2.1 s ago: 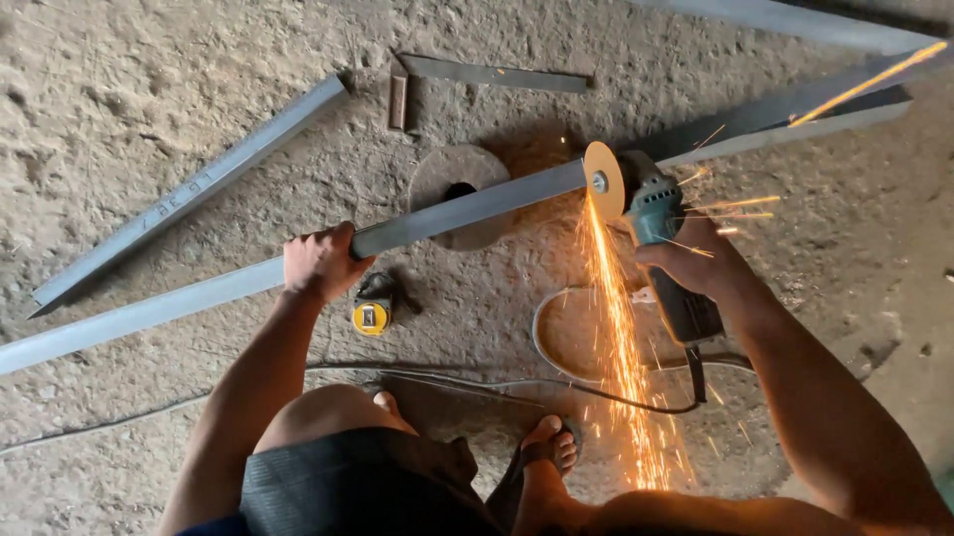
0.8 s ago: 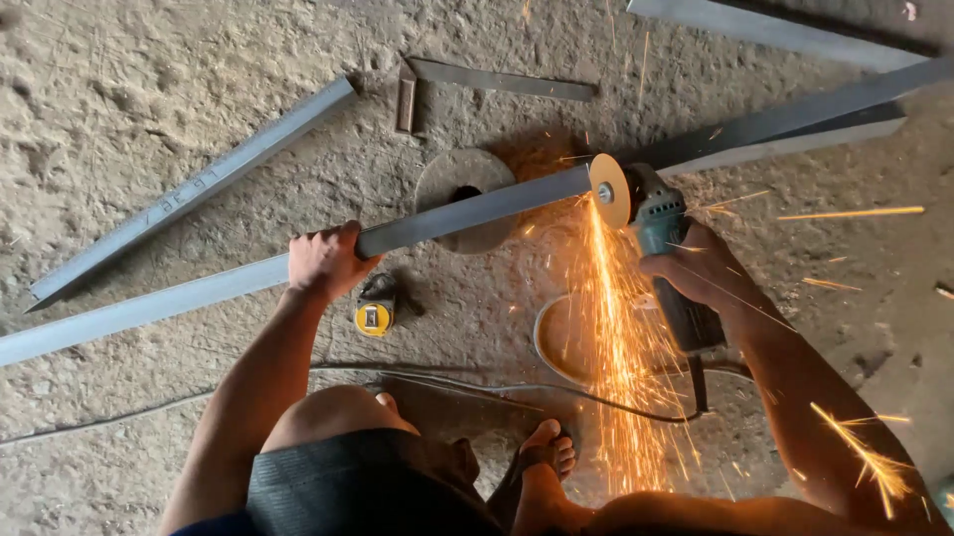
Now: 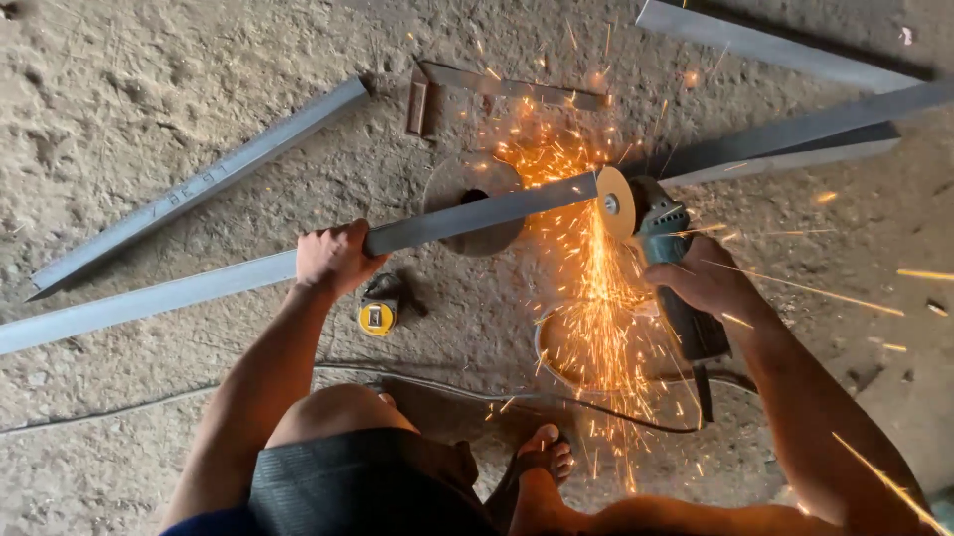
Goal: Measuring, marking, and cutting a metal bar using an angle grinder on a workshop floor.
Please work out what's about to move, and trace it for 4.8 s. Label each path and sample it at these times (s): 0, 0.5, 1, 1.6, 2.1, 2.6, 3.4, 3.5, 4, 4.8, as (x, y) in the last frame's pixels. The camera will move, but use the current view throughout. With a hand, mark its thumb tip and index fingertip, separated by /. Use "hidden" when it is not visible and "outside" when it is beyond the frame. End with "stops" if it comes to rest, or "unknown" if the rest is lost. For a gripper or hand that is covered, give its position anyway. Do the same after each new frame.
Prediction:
right hand: (646, 279)/(667, 270) (642, 265)/(663, 247) (638, 263)/(665, 245) (643, 270)/(666, 251) (641, 271)/(659, 259) (641, 264)/(663, 247) (636, 262)/(663, 244) (648, 259)/(662, 249) (638, 263)/(665, 249) (647, 263)/(661, 251)

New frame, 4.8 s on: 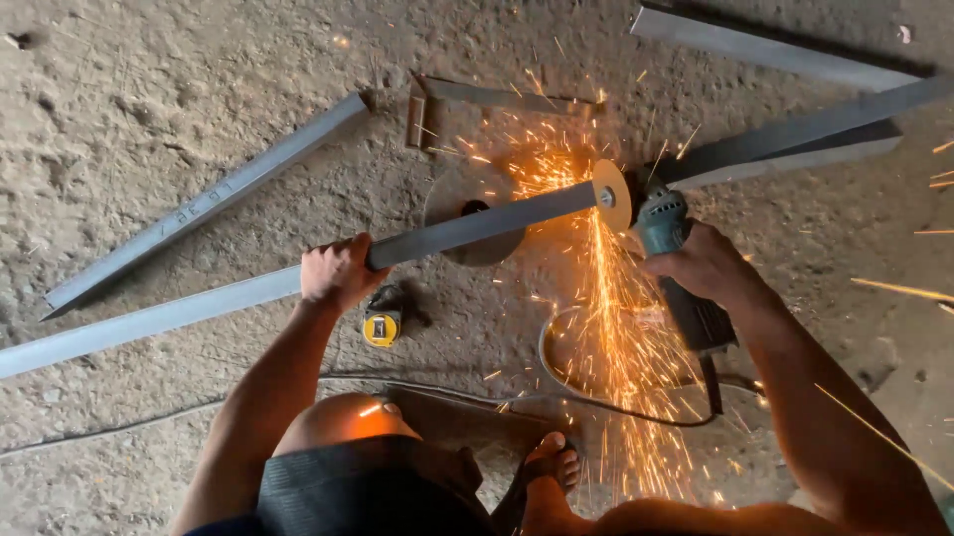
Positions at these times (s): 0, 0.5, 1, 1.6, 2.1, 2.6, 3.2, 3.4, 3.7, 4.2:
teal angle grinder with orange disc: (669, 249) (670, 247) (670, 249) (669, 246) (670, 244) (670, 243) (740, 205) (763, 246) (793, 317) (923, 333)
long steel angle bar: (303, 280) (302, 278) (301, 278) (300, 279) (299, 279) (297, 279) (301, 272) (315, 259) (341, 263) (363, 268)
left hand: (386, 273)/(364, 259) (388, 271)/(365, 258) (387, 271)/(364, 258) (388, 268)/(363, 258) (387, 270)/(364, 258) (387, 268)/(364, 256) (389, 261)/(368, 246) (391, 268)/(385, 245) (422, 247)/(404, 195) (783, 386)/(732, 400)
right hand: (648, 269)/(662, 257) (639, 264)/(663, 251) (644, 279)/(659, 259) (645, 263)/(661, 255) (647, 263)/(659, 249) (640, 264)/(661, 245) (721, 231)/(719, 223) (741, 267)/(743, 264) (773, 325)/(743, 321) (870, 325)/(862, 326)

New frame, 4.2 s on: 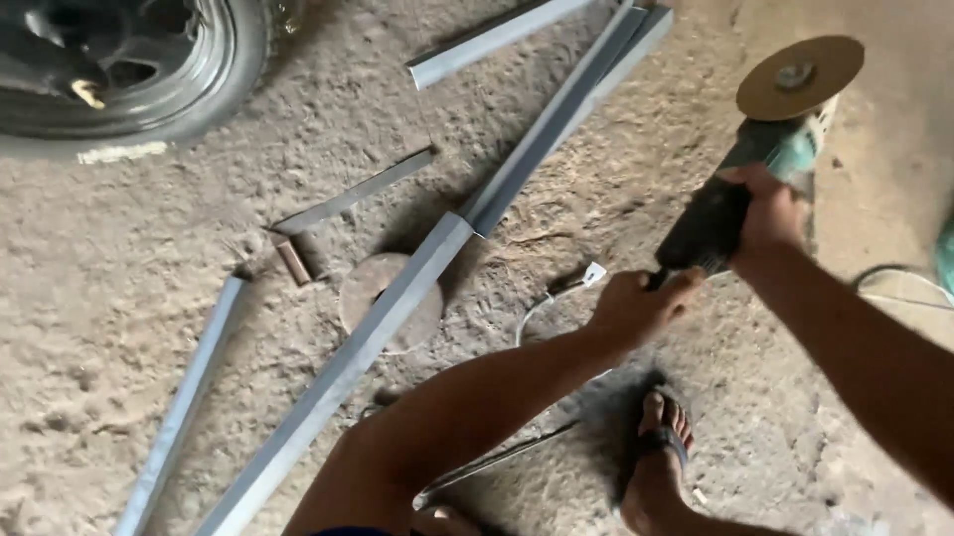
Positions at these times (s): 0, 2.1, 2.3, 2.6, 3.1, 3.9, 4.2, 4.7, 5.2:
teal angle grinder with orange disc: (753, 164) hidden (686, 212) (670, 198) (676, 191) (646, 225) stops
long steel angle bar: (306, 417) (235, 478) (203, 470) (137, 380) (128, 390) stops
short steel angle bar with handwriting: (179, 414) (179, 414) (179, 414) (179, 414) (179, 414) (197, 439) (297, 390) (326, 397) (277, 414)
left hand: (698, 270)/(675, 307) (339, 386)/(321, 359) (266, 406)/(263, 379) (178, 347)/(169, 327) (156, 299)/(76, 279) (224, 376)/(224, 377) (345, 323)/(343, 339) (396, 350)/(372, 328) (353, 344)/(354, 321)

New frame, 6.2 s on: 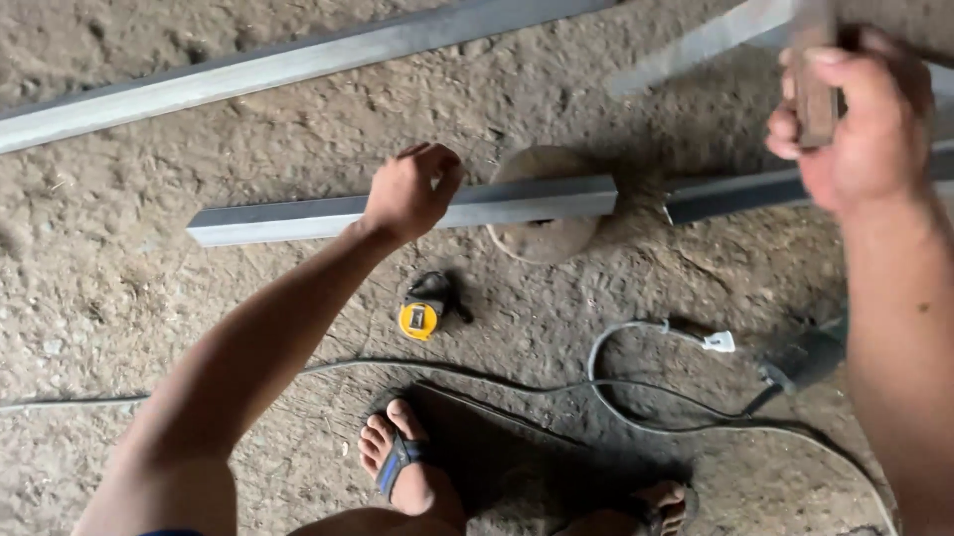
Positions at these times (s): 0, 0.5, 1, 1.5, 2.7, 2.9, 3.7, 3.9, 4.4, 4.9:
short steel angle bar with handwriting: (402, 213) (508, 244) (501, 236) (516, 224) (503, 218) stops
metal try square with brown handle: (738, 27) (575, 160) (546, 160) (540, 165) (528, 165) stops
left hand: (461, 170)/(457, 170) (495, 223)/(497, 174) (515, 218)/(554, 191) (518, 217)/(592, 205) (517, 224)/(593, 209) stops
right hand: (806, 69)/(778, 65) (598, 237)/(605, 228) (579, 228)/(578, 234) (587, 225)/(583, 227) stops

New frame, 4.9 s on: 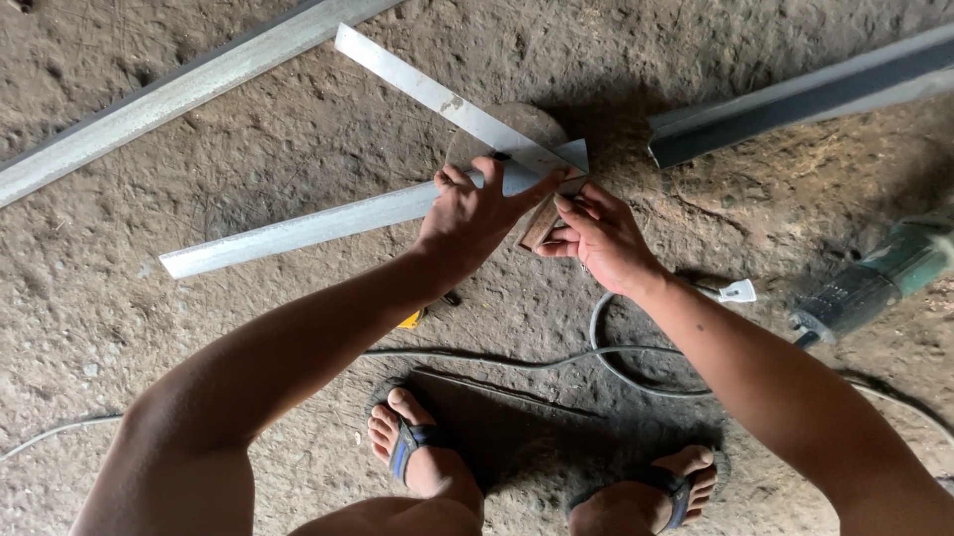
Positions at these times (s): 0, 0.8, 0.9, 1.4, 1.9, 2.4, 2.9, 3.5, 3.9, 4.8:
thin pointed welding rod: (504, 392) (504, 392) (504, 392) (504, 392) (504, 390) (506, 392) (739, 188) (733, 215) (732, 220) (629, 132)
left hand: (486, 202)/(560, 171) (490, 200)/(560, 170) (489, 197)/(560, 171) (491, 192)/(559, 169) (486, 191)/(561, 163) (487, 194)/(559, 164) (487, 186)/(559, 166) (497, 185)/(561, 165) (500, 189)/(561, 164) (486, 185)/(557, 154)
right hand: (554, 198)/(553, 195) (552, 202)/(551, 197) (549, 200)/(549, 195) (549, 388)/(542, 380) (544, 403)/(545, 399) (547, 401)/(538, 395) (740, 295)/(723, 278) (601, 181)/(604, 167) (597, 184)/(596, 170) (613, 177)/(601, 207)

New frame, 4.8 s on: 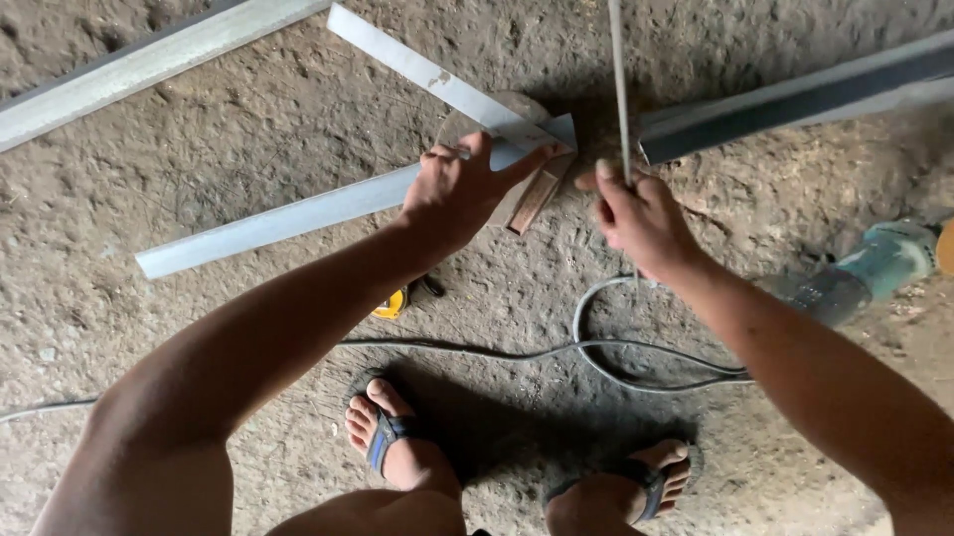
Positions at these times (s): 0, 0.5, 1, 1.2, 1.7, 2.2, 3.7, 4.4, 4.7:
thin pointed welding rod: (623, 119) (641, 132) (637, 127) (639, 127) (786, 123) (744, 175) (745, 171) (748, 144) (741, 158)
left hand: (474, 170)/(548, 141) (467, 181)/(549, 147) (468, 187)/(548, 148) (467, 185)/(549, 145) (469, 168)/(551, 141) (465, 190)/(544, 143) (468, 185)/(542, 143) (470, 169)/(549, 137) (469, 169)/(548, 137)
right hand: (603, 166)/(590, 196) (563, 163)/(576, 184) (561, 155)/(573, 179) (562, 154)/(573, 178) (717, 97)/(645, 127) (608, 143)/(604, 128) (610, 143)/(592, 132) (589, 135)/(587, 116) (587, 141)/(583, 124)

